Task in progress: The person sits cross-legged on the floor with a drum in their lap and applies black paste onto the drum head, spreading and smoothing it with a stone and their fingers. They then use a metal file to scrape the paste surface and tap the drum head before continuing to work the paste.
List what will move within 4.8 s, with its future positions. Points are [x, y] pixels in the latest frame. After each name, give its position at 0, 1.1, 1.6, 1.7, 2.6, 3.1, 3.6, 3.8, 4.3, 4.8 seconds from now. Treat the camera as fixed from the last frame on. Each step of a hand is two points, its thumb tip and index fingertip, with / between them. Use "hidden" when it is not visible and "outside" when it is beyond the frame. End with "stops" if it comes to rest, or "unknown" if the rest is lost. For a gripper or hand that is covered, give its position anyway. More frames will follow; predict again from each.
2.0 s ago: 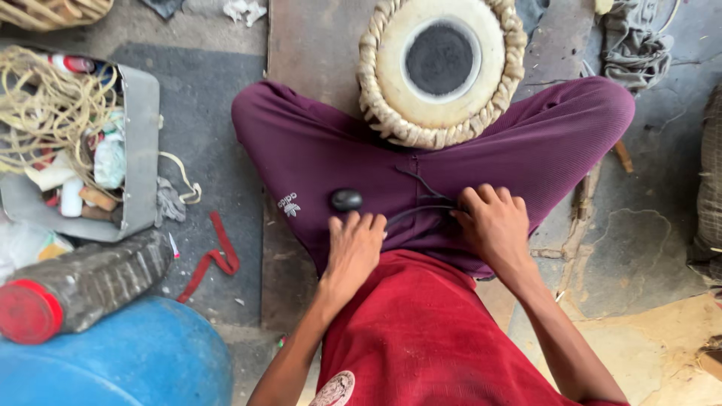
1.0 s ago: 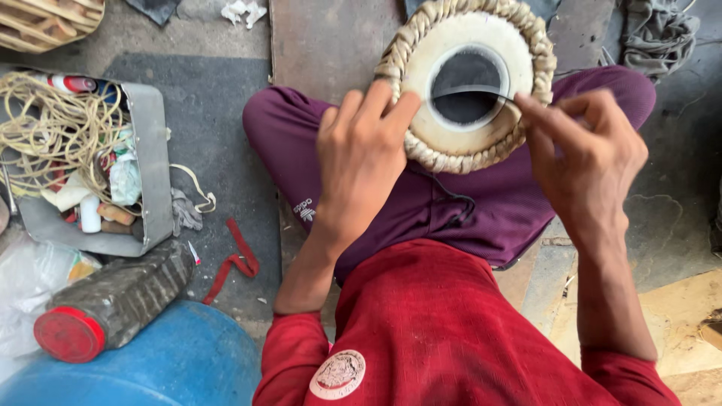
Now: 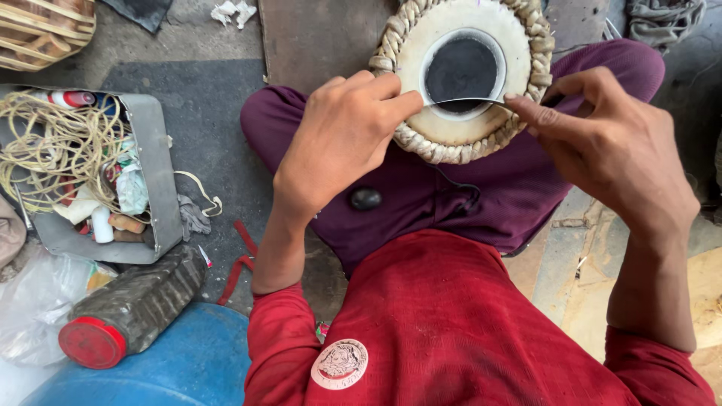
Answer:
flexible metal file blade: [464, 99] [477, 84] [597, 60] [646, 63] [628, 88] [588, 66] [544, 60] [557, 47] [530, 52] [549, 49]
left hand: [391, 118]/[412, 105] [404, 150]/[444, 103] [489, 167]/[505, 157] [515, 177]/[528, 175] [549, 198]/[560, 214] [527, 199]/[536, 213] [510, 192]/[533, 184] [509, 185]/[524, 182] [484, 156]/[472, 148] [501, 160]/[489, 149]
right hand: [538, 124]/[513, 102] [559, 79]/[519, 71] [629, 77]/[693, 53] [569, 124]/[608, 136] [563, 136]/[618, 150] [545, 133]/[695, 135] [531, 141]/[528, 163] [535, 140]/[555, 130] [508, 117]/[482, 111] [551, 91]/[515, 83]

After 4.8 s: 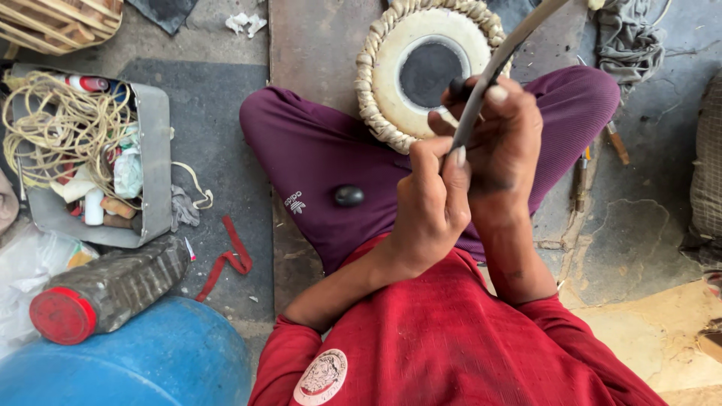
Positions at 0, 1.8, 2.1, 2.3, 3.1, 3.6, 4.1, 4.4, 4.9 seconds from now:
tabla drum: [430, 76] [430, 76] [430, 76] [430, 76] [440, 86] stops
flexible metal file blade: [499, 62] [216, 103] [189, 130] [209, 109] hidden hidden hidden hidden hidden
dark blue-grey cloth: [508, 11] outside outside outside hidden hidden hidden hidden hidden
left hand: [460, 156]/[450, 146] [263, 171]/[265, 172] [240, 188]/[242, 190] [254, 171]/[253, 170] [388, 14]/[385, 15] [387, 17]/[384, 23] [388, 9]/[384, 15] stops
right hand: [502, 98]/[474, 91] outside outside [461, 4]/outside [447, 127]/[444, 89] [448, 127]/[454, 82] [435, 120]/[431, 83] [447, 122]/[451, 84] [449, 121]/[450, 79]

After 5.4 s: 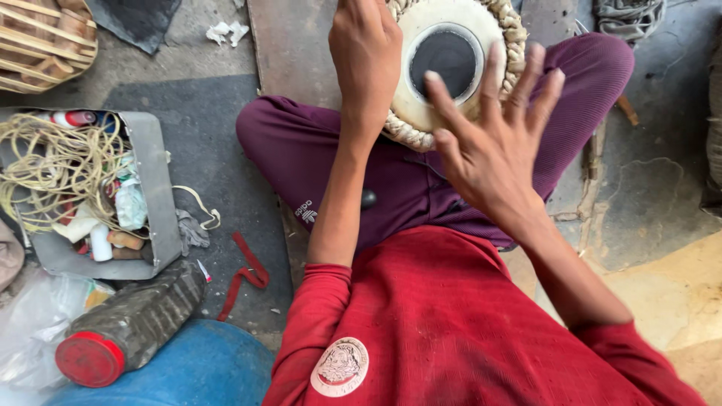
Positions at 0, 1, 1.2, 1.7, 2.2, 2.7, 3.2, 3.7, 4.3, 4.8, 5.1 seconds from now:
left hand: outside outside outside outside outside outside outside outside [354, 3]/[349, 12] outside/[348, 10] outside
right hand: [439, 111]/[436, 66] [437, 106]/[434, 60] [444, 101]/[449, 51] [448, 100]/[453, 54] [442, 104]/[447, 52] [434, 115]/[435, 68] [444, 109]/[440, 62] [445, 121]/[449, 77] [425, 121]/[423, 75] [426, 109]/[425, 63] [432, 119]/[441, 68]

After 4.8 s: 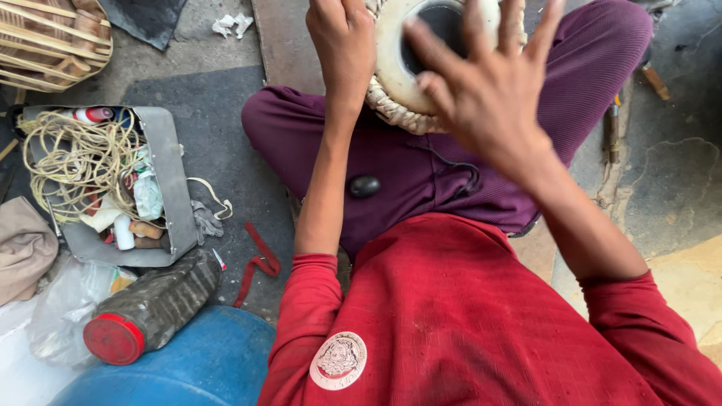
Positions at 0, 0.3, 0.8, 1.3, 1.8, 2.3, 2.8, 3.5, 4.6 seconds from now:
tabla drum: [437, 48] [438, 48] [437, 45] [431, 42] [431, 42] [431, 42] [431, 42] [431, 42] [340, 55]
flexible metal file blade: hidden hidden hidden [629, 82] [597, 68] [600, 74] [573, 50] outside outside
left hand: outside outside outside [469, 117]/[464, 107] [487, 154]/[450, 141] [482, 156]/[449, 143] [524, 128]/[509, 89] [324, 52]/[292, 20] outside
right hand: [425, 90]/[423, 42] [432, 101]/[441, 47] [433, 88]/[437, 39] [596, 98]/[547, 30] [587, 102]/[530, 83] [579, 114]/[541, 86] [552, 120]/[544, 110] outside outside

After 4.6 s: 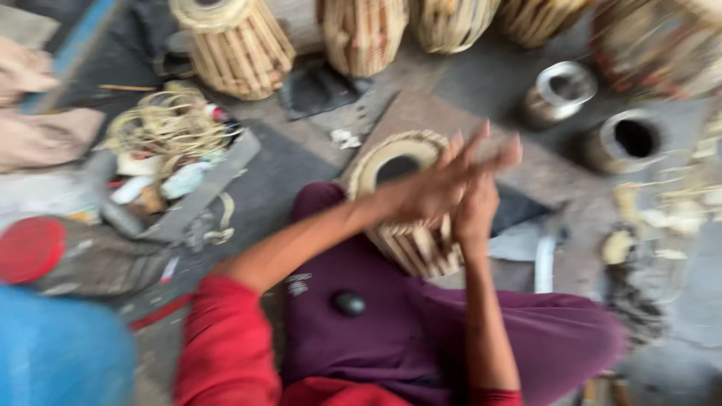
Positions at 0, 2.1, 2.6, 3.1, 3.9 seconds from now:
tabla drum: [412, 203] [428, 205] [443, 203] [496, 228] [524, 260]
right hand: [474, 177]/[481, 160] [508, 185]/[501, 173] [543, 185]/[528, 181] [558, 228]/[565, 210] [557, 241]/[564, 236]

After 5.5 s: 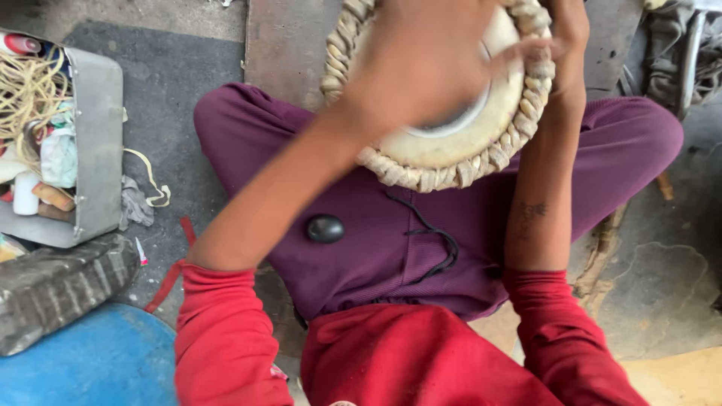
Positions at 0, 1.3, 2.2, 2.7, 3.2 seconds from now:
smooth black stone: [325, 229] [418, 207] [499, 253] [568, 212] [625, 179]
right hand: [530, 7]/outside [615, 85]/[620, 55] [561, 227]/[553, 191] [613, 223]/[637, 205] [656, 193]/[658, 163]

